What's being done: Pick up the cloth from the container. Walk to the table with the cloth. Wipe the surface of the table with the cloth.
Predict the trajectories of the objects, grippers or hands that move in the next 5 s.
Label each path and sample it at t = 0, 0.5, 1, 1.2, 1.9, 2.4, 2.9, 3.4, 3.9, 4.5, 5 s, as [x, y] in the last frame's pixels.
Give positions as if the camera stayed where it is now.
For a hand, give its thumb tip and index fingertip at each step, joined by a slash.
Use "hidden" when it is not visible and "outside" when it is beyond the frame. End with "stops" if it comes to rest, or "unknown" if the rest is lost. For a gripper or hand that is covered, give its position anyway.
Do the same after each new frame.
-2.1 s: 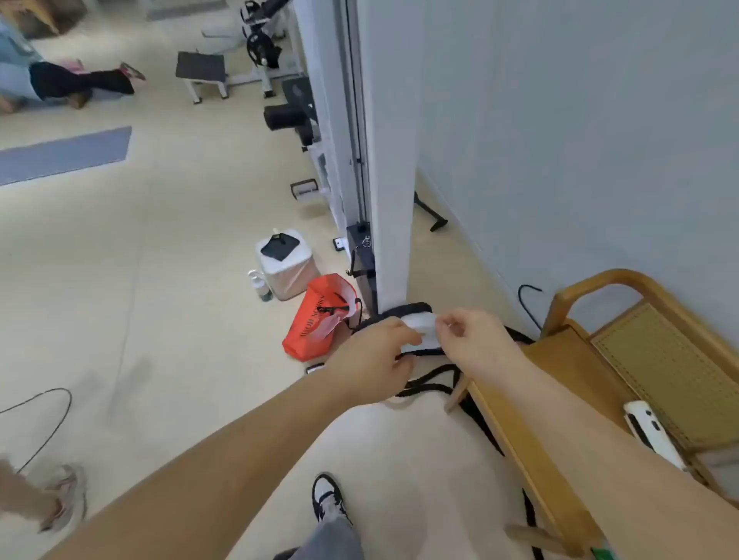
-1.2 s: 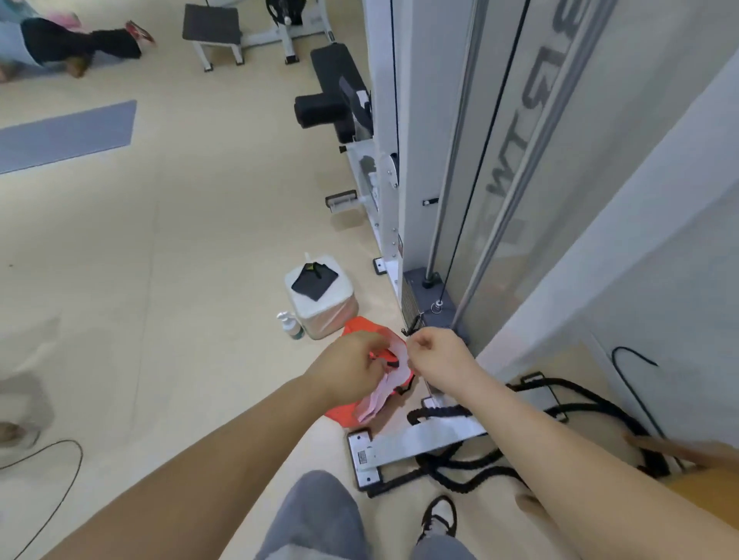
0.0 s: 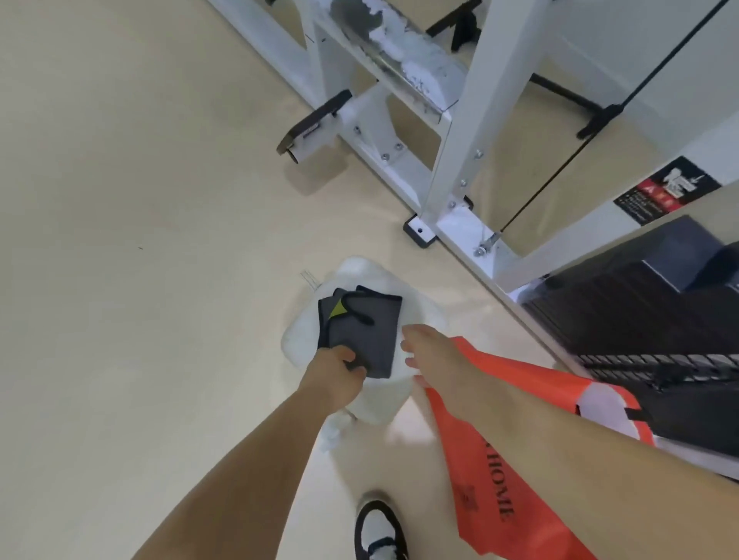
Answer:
dark gray cleaning cloth: [361, 330] [367, 316] hidden hidden hidden hidden hidden hidden hidden hidden hidden
left hand: [361, 371]/[353, 361] [391, 348]/[374, 353] unknown

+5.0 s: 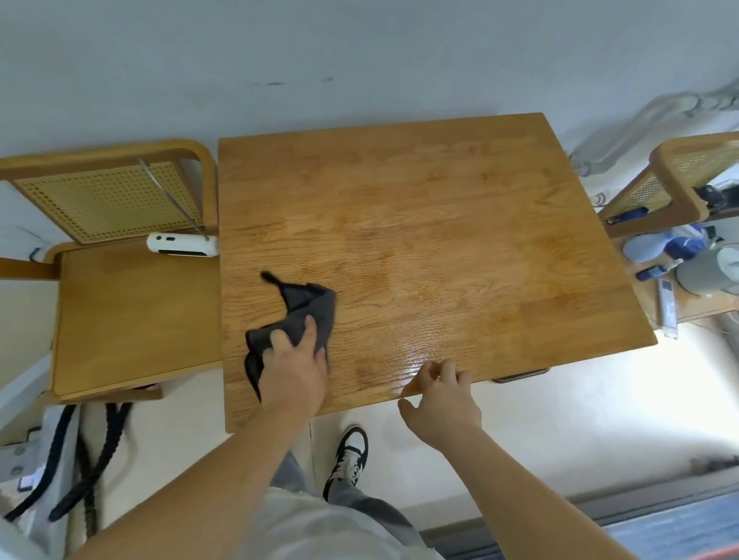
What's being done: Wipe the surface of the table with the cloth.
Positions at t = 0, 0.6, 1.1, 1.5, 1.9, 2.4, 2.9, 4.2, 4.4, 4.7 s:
dark gray cleaning cloth: [293, 329] [327, 366] [278, 323] [294, 300] [304, 283] [320, 288] [289, 303] [416, 315] [386, 272] [402, 316]
left hand: [321, 347]/[307, 315] [329, 395]/[338, 356] [287, 346]/[293, 309] [302, 324]/[315, 288] [309, 308]/[322, 275] [322, 317]/[340, 284] [286, 331]/[307, 298] [423, 335]/[434, 303] [403, 290]/[397, 260] [402, 335]/[412, 303]
right hand: [401, 393]/[427, 359] [394, 384]/[423, 371] [347, 345]/[357, 312] [329, 343]/[352, 301] [332, 346]/[349, 302] [332, 344]/[349, 311] [344, 340]/[355, 293] [425, 371]/[448, 334] stops

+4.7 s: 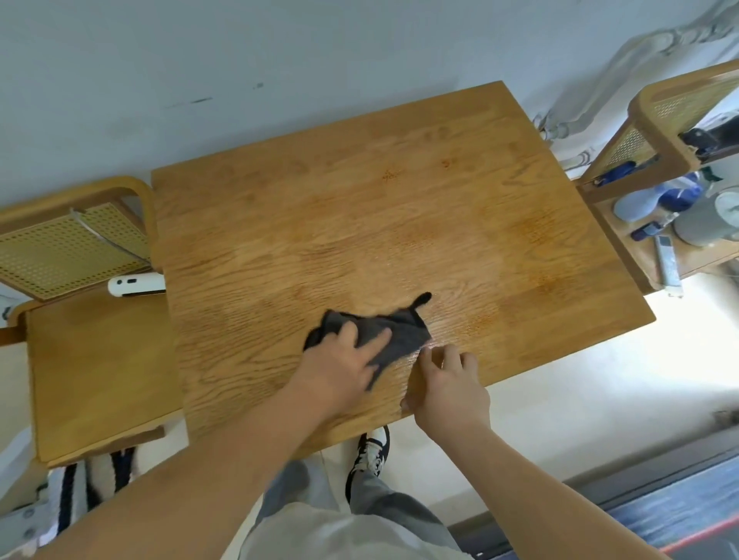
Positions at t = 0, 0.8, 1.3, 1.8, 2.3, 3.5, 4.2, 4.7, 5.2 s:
dark gray cleaning cloth: [372, 338] [295, 347] [236, 301] [235, 216] [201, 223] [234, 187] [294, 169] [238, 238] [193, 235]
left hand: [375, 360]/[382, 321] [317, 367]/[305, 326] [190, 301]/[198, 281] [172, 258]/[169, 254] [173, 272]/[161, 218] [173, 275]/[162, 222] [175, 277]/[162, 223] [173, 277]/[161, 223] [150, 295]/[147, 263]
right hand: [405, 395]/[424, 353] [319, 349]/[314, 337] [223, 339]/[236, 293] [224, 238]/[239, 202] [198, 252]/[208, 217] [234, 204]/[249, 186] [279, 188]/[304, 170] [239, 262]/[253, 238] [173, 272]/[198, 242]

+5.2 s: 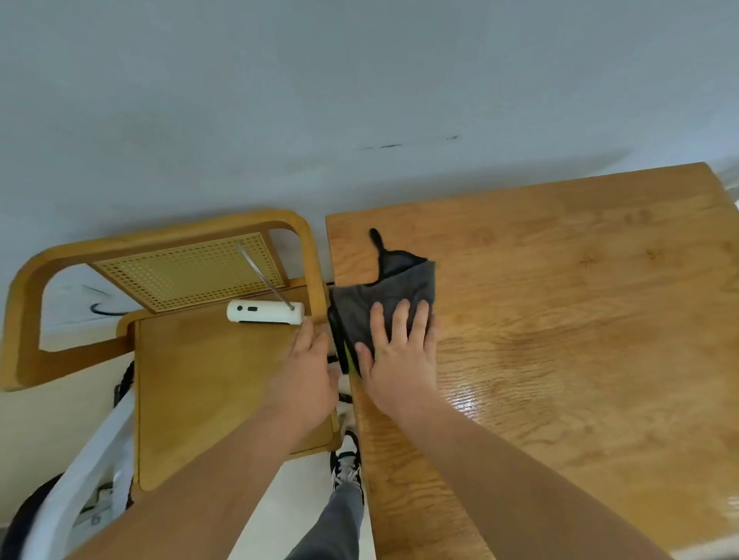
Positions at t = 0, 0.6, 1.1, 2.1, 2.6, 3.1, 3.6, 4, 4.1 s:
dark gray cleaning cloth: [383, 304] [503, 342] [521, 442] [557, 475] [644, 449] outside outside outside outside
left hand: [335, 367]/[328, 326] [373, 410]/[382, 378] [425, 458]/[431, 433] [535, 519]/[527, 482] [613, 490]/[603, 449] outside/[728, 441] outside outside outside
right hand: [363, 345]/[382, 309] [471, 366]/[501, 338] [519, 501]/[524, 450] [533, 547]/[545, 500] [625, 498]/[630, 469] outside outside outside outside

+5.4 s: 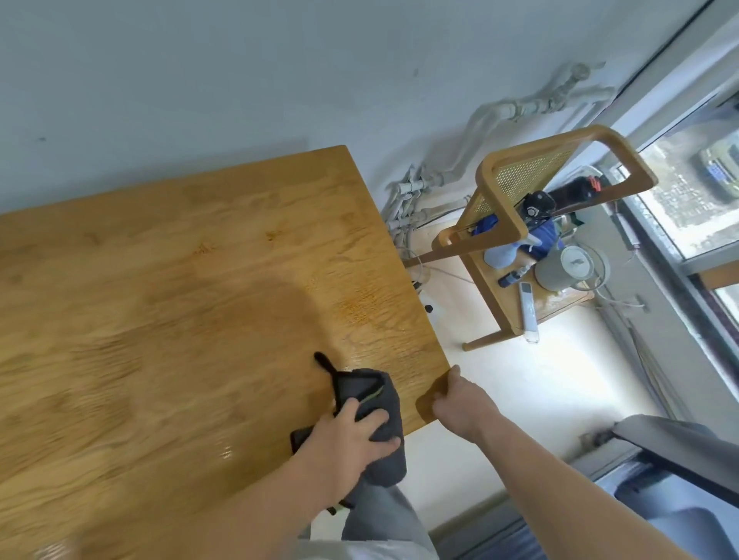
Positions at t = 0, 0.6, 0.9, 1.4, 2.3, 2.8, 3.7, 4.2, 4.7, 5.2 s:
dark gray cleaning cloth: [361, 427] [411, 350] [401, 362] [370, 316] [387, 330] [422, 362] [382, 320] [376, 255] [316, 250] [300, 229]
left hand: [366, 445]/[399, 422] [415, 364]/[440, 342] [403, 386]/[431, 363] [381, 325]/[400, 304] [397, 350]/[411, 328] [415, 382]/[446, 368] [395, 344]/[415, 318] [391, 267]/[406, 251] [320, 265]/[337, 250] [304, 239]/[324, 225]
right hand: [441, 396]/[458, 364] [466, 381]/[455, 372] [441, 332]/[430, 336] [417, 298]/[415, 301] [428, 299]/[422, 305] [452, 322]/[444, 329] [411, 241]/[402, 254] [400, 228]/[387, 232] [361, 192]/[367, 199] [359, 196]/[367, 198]

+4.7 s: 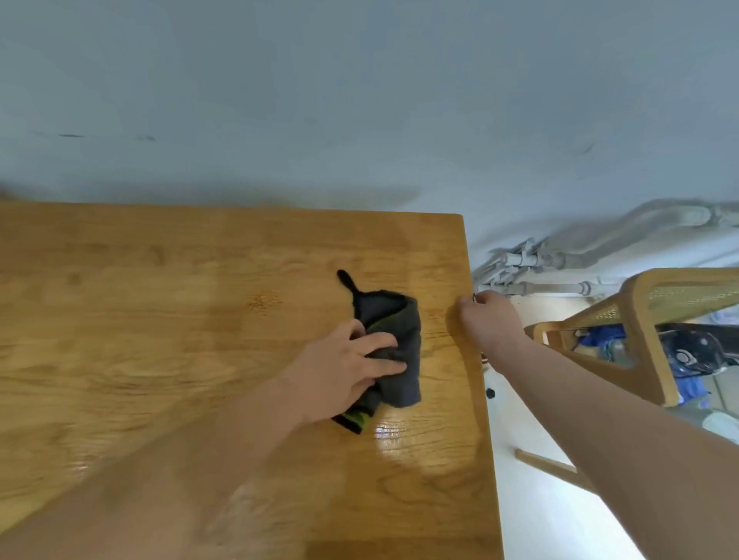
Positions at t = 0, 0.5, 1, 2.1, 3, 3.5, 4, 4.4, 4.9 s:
dark gray cleaning cloth: [381, 352] [372, 316] [417, 216] [450, 423] [261, 532] [194, 445] [138, 407] [150, 350] [248, 294]
left hand: [380, 375]/[408, 361] [372, 331]/[402, 321] [425, 217]/[446, 203] [467, 451]/[483, 422] [290, 551]/[295, 504] [217, 468]/[235, 422] [130, 437]/[164, 411] [154, 373]/[182, 345] [243, 323]/[277, 288]
right hand: [463, 291]/[466, 296] [458, 291]/[468, 295] [460, 291]/[467, 300] [533, 484]/[517, 509] [408, 533]/[410, 485] [278, 431]/[298, 386] [230, 375]/[253, 332] [228, 370]/[246, 329] [326, 343]/[318, 322]

